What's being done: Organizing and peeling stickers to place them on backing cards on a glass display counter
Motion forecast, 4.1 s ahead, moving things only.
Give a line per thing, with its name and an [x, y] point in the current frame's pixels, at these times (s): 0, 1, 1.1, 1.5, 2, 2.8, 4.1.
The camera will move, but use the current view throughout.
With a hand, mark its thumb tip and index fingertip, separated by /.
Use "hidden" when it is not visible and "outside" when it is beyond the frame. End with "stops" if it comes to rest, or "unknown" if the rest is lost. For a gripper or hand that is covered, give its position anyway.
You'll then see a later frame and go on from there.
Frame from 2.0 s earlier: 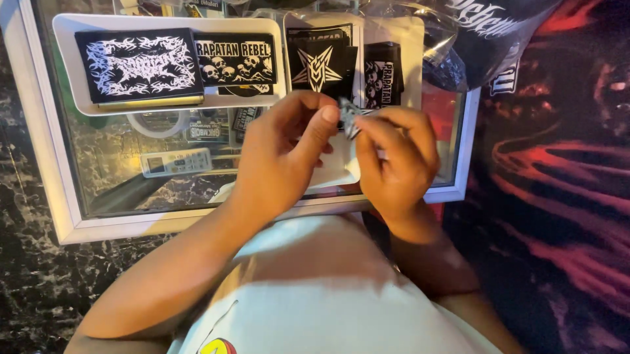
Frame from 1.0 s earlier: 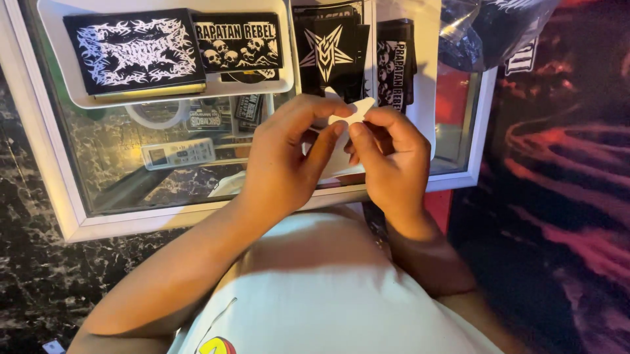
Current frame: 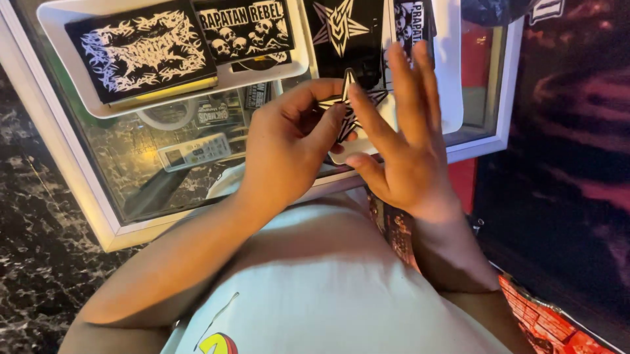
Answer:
black and white star-shaped sticker: [350, 107] [379, 114] [383, 115] [388, 114] [361, 100] [392, 112] [381, 12]
left hand: [341, 109]/[349, 95] [358, 134]/[376, 116] [360, 123]/[376, 99] [348, 112]/[355, 70] [346, 100]/[363, 86] [370, 129]/[403, 133] [361, 18]/outside
right hand: [352, 159]/[350, 88] [385, 120]/[382, 123] [389, 121]/[392, 129] [402, 118]/[406, 128] [386, 121]/[401, 77] [408, 114]/[412, 103] [395, 20]/outside

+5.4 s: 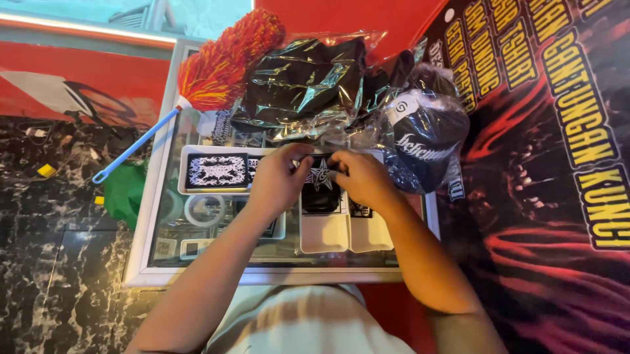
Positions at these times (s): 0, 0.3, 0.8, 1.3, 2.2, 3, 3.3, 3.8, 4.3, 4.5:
Prapatan Rebel skull sticker: [359, 204] [358, 196] [357, 185] [368, 172] [341, 166] [358, 173] [339, 173] [342, 167] [354, 177] [371, 175]
left hand: [310, 159]/[313, 150] [316, 169]/[320, 160] [339, 173]/[342, 166] [356, 192]/[358, 160] [321, 172]/[338, 164] [331, 173]/[319, 138] [331, 174]/[339, 164] [325, 168]/[336, 158] [364, 219]/[375, 178] [346, 203]/[322, 156]
right hand: [334, 178]/[331, 162] [332, 172]/[329, 163] [363, 201]/[357, 174] [371, 169]/[367, 154] [370, 159]/[371, 135] [369, 168]/[363, 158] [357, 181]/[360, 159] [379, 174]/[378, 151] [359, 186]/[351, 177] [380, 174]/[378, 164]

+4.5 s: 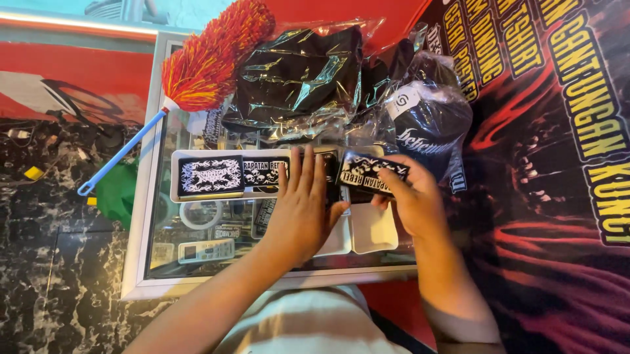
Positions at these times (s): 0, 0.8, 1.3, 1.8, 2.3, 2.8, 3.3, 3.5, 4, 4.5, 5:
Prapatan Rebel skull sticker: [373, 174] [316, 157] [320, 169] [349, 167] [338, 158] [330, 170] [332, 169] [341, 168] [356, 168] [349, 177] [336, 175]
left hand: [349, 205]/[321, 157] [304, 160]/[316, 165] [317, 168]/[324, 171] [345, 181]/[332, 151] [327, 169]/[338, 159] [335, 177]/[345, 164] [322, 172]/[335, 163] [326, 177]/[338, 167] [344, 204]/[366, 174] [337, 182]/[332, 171] [322, 180]/[324, 170]
right hand: [382, 172]/[380, 162] [330, 211]/[327, 180] [337, 192]/[315, 176] [363, 175]/[356, 167] [360, 179]/[377, 148] [315, 216]/[322, 167] [339, 190]/[359, 147] [320, 202]/[332, 153] [357, 171]/[354, 157] [355, 171]/[360, 153] [351, 169]/[357, 143]

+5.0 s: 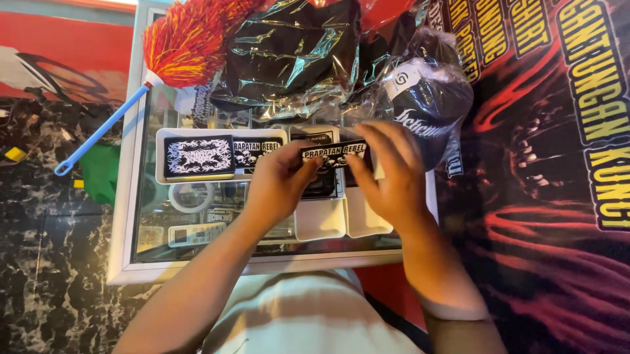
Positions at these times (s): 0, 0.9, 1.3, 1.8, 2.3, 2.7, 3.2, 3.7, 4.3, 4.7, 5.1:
Prapatan Rebel skull sticker: [335, 157] [335, 151] [329, 152] [261, 153] [235, 148] [233, 147] [248, 150] stops
dark rectangular sticker with gothic lettering: [353, 160] [353, 160] [353, 160] [353, 160] [353, 160] [353, 160] [353, 160] [353, 160] [356, 159] [343, 146] [307, 144]
left hand: [318, 164]/[320, 154] [320, 149]/[330, 130] [315, 145]/[321, 130] [236, 144]/[240, 147] [219, 148]/[232, 137] [232, 154]/[238, 139] [259, 160]/[260, 160] [289, 163]/[293, 153] [310, 170]/[317, 155] [328, 147]/[330, 149] [306, 142]/[314, 138]
right hand: [349, 153]/[356, 125] [350, 163]/[364, 126] [342, 172]/[342, 133] [292, 173]/[289, 153] [274, 169]/[264, 148] [270, 164]/[266, 156] [356, 176]/[354, 161] [352, 178]/[345, 151] [363, 157]/[362, 149] [363, 151]/[372, 131] [318, 170]/[321, 124]

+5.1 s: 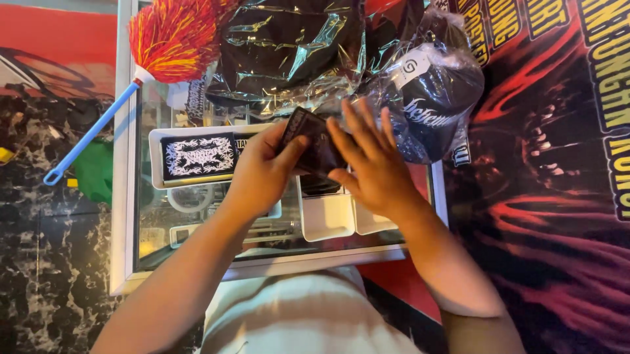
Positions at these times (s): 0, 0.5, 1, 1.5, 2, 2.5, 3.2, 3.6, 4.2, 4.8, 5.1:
dark rectangular sticker with gothic lettering: [314, 144] [330, 145] [317, 148] [341, 140] [342, 147] [317, 137] [332, 155] [362, 136] [316, 137] [340, 139] [347, 143]
left hand: [311, 141]/[320, 136] [318, 143]/[319, 124] [311, 140]/[321, 139] [320, 137]/[296, 91] [368, 202]/[373, 141] [321, 145]/[323, 116] [320, 142]/[326, 114] [366, 185]/[354, 120] [303, 126]/[316, 115] [322, 138]/[302, 102] [361, 188]/[340, 124]
right hand: [326, 170]/[328, 121] [348, 147]/[349, 120] [346, 150]/[366, 105] [347, 140]/[339, 130] [353, 141]/[339, 131] [319, 168]/[318, 123] [329, 160]/[327, 131] [367, 133]/[361, 117] [333, 164]/[321, 139] [348, 135]/[337, 127] [354, 142]/[344, 128]

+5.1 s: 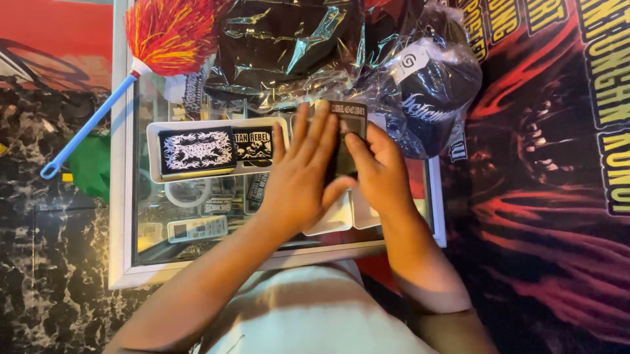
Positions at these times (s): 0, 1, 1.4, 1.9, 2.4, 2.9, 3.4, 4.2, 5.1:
dark rectangular sticker with gothic lettering: [342, 137] [289, 147] [304, 167] [330, 165] [303, 155] [307, 168] [320, 157] [319, 146] [315, 152]
left hand: [355, 181]/[334, 117] [280, 147]/[287, 142] [307, 160]/[307, 169] [341, 225]/[346, 170] [308, 154]/[317, 149] [310, 154]/[309, 142] [318, 180]/[310, 126] [305, 151]/[308, 127] [304, 156]/[306, 119]
right hand: [348, 136]/[339, 121] [282, 207]/[291, 163] [318, 178]/[335, 129] [337, 172]/[335, 149] [295, 202]/[304, 153] [310, 178]/[313, 132] [319, 185]/[349, 122] [317, 155]/[338, 131] [312, 163]/[322, 122]

